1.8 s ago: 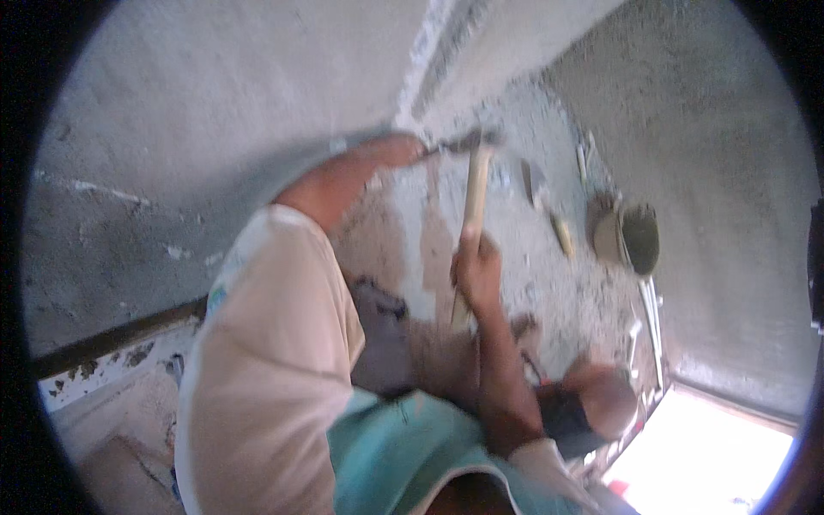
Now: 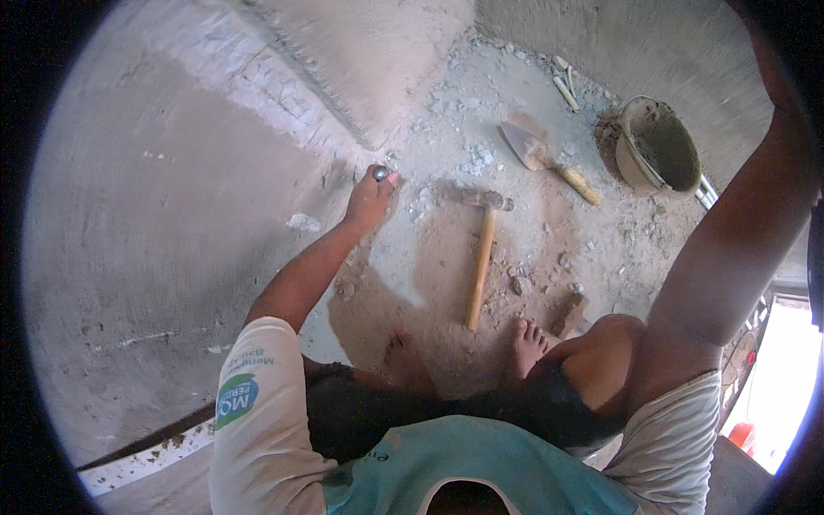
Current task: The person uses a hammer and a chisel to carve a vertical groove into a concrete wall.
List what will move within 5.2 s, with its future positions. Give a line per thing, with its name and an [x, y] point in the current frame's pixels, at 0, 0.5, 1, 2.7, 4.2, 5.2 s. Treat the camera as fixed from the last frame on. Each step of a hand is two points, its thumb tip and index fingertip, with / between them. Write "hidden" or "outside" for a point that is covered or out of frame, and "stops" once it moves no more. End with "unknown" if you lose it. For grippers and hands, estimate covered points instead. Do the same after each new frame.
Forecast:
steel rebar chisel: [380, 180] [390, 147] [351, 178] [166, 196] [169, 198] [313, 157]
pointed trowel with wooden handle: [548, 161] [548, 161] [548, 161] [473, 135] [417, 179] [522, 169]
left hand: [393, 176]/[385, 171] [408, 145]/[399, 141] [363, 172]/[350, 171] [140, 168]/[103, 156] [151, 165]/[115, 159] [312, 124]/[308, 130]

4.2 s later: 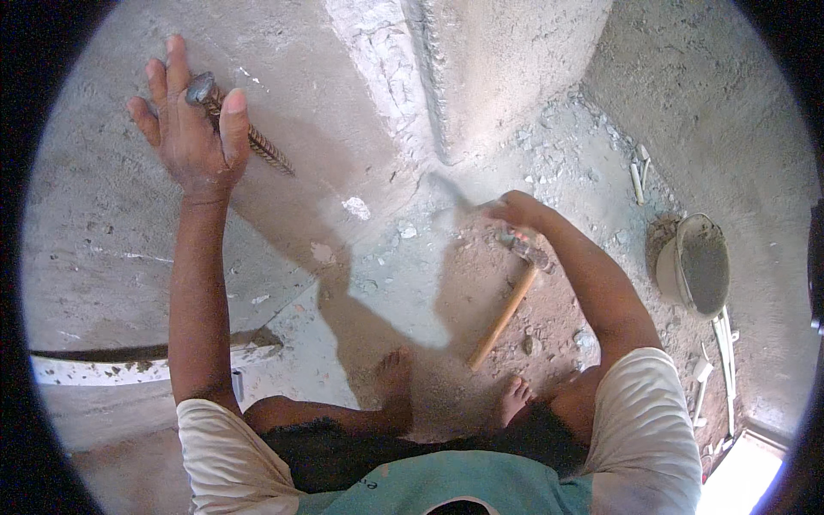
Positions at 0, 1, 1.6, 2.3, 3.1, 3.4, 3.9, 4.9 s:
wooden-handled ball-peen hammer: [509, 308] [509, 308] [509, 308] [506, 297] [682, 211] [507, 261] [544, 247] [517, 273]
steel rebar chisel: [245, 130] [407, 155] [451, 193] [452, 168] [472, 181] [478, 183] [496, 196] [460, 176]
pointed trowel with wooden handle: [474, 209] [574, 240] stops
left hand: [241, 85]/[200, 58] [423, 125]/[411, 126] [468, 193]/[464, 184] [466, 172]/[461, 166] [477, 191]/[475, 185] [482, 192]/[482, 185] [499, 209]/[503, 197] [465, 183]/[462, 179]
right hand: [489, 212]/[505, 211] [575, 213]/[589, 202] [514, 307]/[535, 325] [515, 283]/[498, 292] [675, 187]/[640, 189] [490, 253]/[493, 272] [527, 252]/[516, 265] [506, 274]/[498, 298]

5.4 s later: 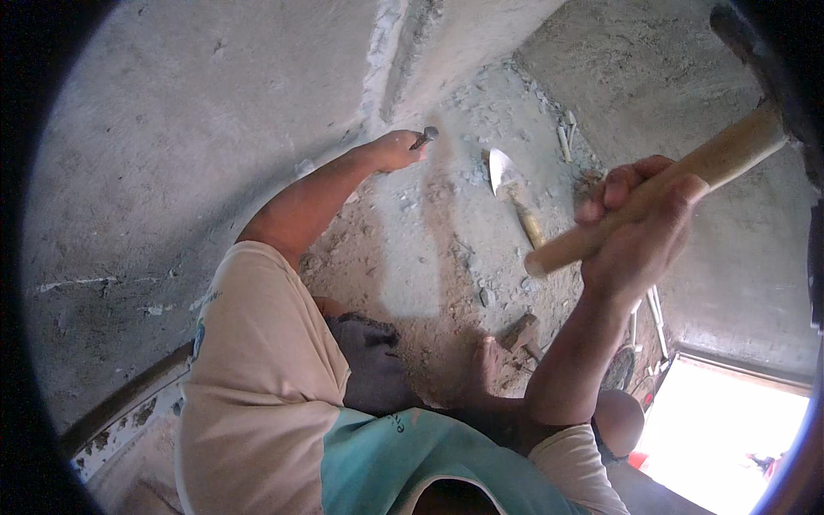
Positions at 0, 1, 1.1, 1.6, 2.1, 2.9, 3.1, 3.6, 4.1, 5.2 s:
wooden-handled ball-peen hammer: [682, 180] [449, 231] [463, 234] [630, 152] [630, 139] [640, 163] [452, 224] [569, 199] [459, 215] [712, 180]
steel rebar chisel: [415, 145] [395, 138] [395, 132] [409, 145] [407, 149] [410, 153] [405, 154] [405, 140] [414, 153] [415, 150]
left hand: [422, 158]/[416, 154] [409, 159]/[404, 151] [405, 138]/[399, 134] [421, 155]/[413, 150] [419, 156]/[409, 154] [421, 164]/[415, 156] [415, 162]/[410, 152] [420, 149]/[409, 145] [427, 167]/[415, 162] [425, 161]/[417, 157]
right hand: [698, 187]/[638, 166] [449, 246]/[440, 270] [461, 232]/[449, 256] [624, 153]/[576, 153] [647, 146]/[583, 144] [623, 171]/[569, 169] [448, 225]/[440, 247] [569, 212]/[536, 229] [462, 218]/[455, 242] [758, 183]/[686, 141]

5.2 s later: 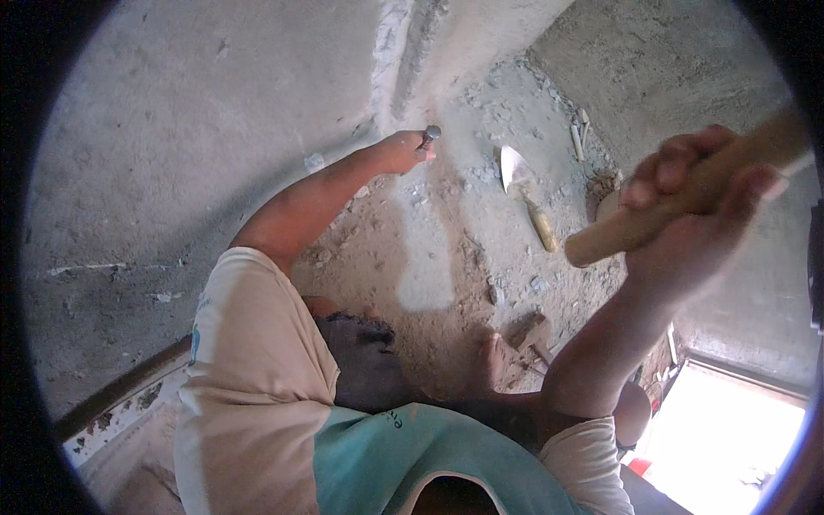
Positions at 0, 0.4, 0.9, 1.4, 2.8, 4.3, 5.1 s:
wooden-handled ball-peen hammer: [721, 178] [461, 217] [652, 158] [666, 125] [691, 195] [531, 169] [681, 162]
left hand: [432, 155]/[424, 151] [428, 172]/[426, 163] [431, 158]/[422, 153] [424, 154]/[416, 149] [421, 165]/[416, 159] [430, 149]/[420, 143] [433, 151]/[426, 147]
right hand: [768, 182]/[693, 135] [457, 219]/[453, 244] [631, 165]/[573, 164] [687, 125]/[613, 122] [702, 213]/[634, 170] [528, 177]/[504, 210] [687, 161]/[633, 164]

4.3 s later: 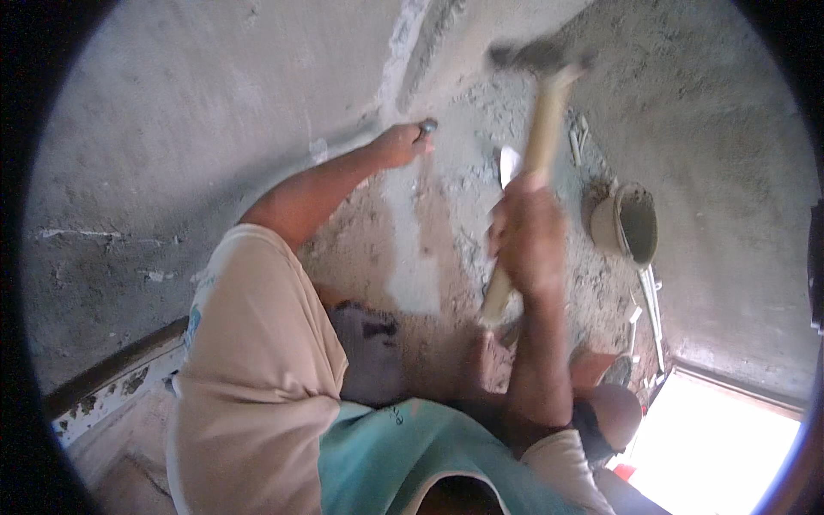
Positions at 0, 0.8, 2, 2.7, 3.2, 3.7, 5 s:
wooden-handled ball-peen hammer: [536, 167] [682, 166] [488, 237] [534, 191] [692, 227] [578, 175] [461, 227]
steel rebar chisel: [420, 135] [426, 135] [438, 167] [423, 128] [414, 141] [418, 143] [396, 141]
left hand: [431, 146]/[422, 140] [435, 148]/[428, 144] [446, 174]/[443, 162] [428, 143]/[425, 133] [421, 155]/[416, 150] [424, 157]/[418, 152] [405, 152]/[401, 147]
right hand: [533, 174]/[507, 207] [688, 166]/[636, 167] [483, 242]/[472, 262] [534, 201]/[505, 223] [709, 239]/[649, 207] [574, 188]/[540, 206] [462, 215]/[449, 243]

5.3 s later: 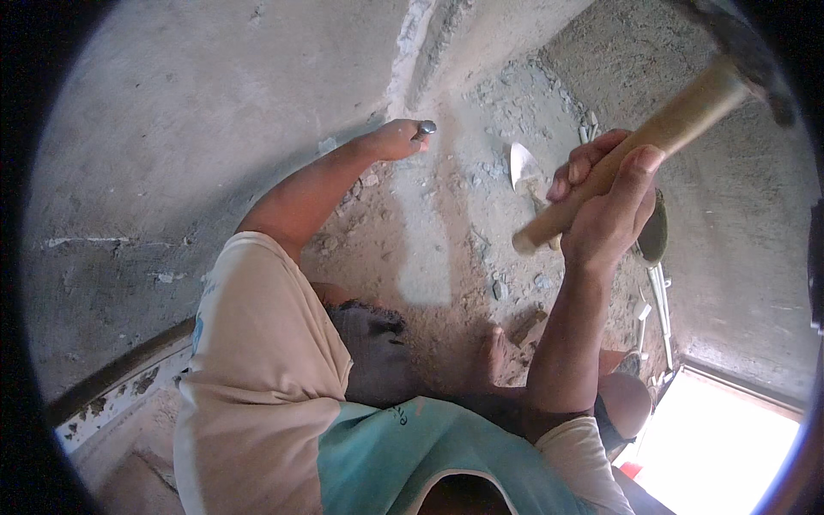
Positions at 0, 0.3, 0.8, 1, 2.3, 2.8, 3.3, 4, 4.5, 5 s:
wooden-handled ball-peen hammer: [650, 145] [456, 205] [597, 191] [672, 203] [678, 167] [503, 204] [697, 207] [695, 178] [609, 164] [502, 204]
steel rebar chisel: [417, 135] [417, 145] [444, 121] [447, 125] [443, 123] [438, 123] [449, 128] [450, 131] [449, 132] [451, 125]
left hand: [426, 149]/[421, 143] [429, 158]/[431, 149] [450, 131]/[448, 127] [451, 136]/[449, 133] [450, 132]/[447, 127] [448, 125]/[442, 121] [459, 139]/[453, 133] stops
right hand: [634, 155]/[576, 154] [454, 218]/[453, 237] [590, 209]/[561, 223] [671, 216]/[619, 196] [680, 165]/[633, 150] [502, 206]/[482, 230] [707, 226]/[642, 178] [685, 192]/[626, 161] [601, 182]/[565, 194] [502, 214]/[487, 237]

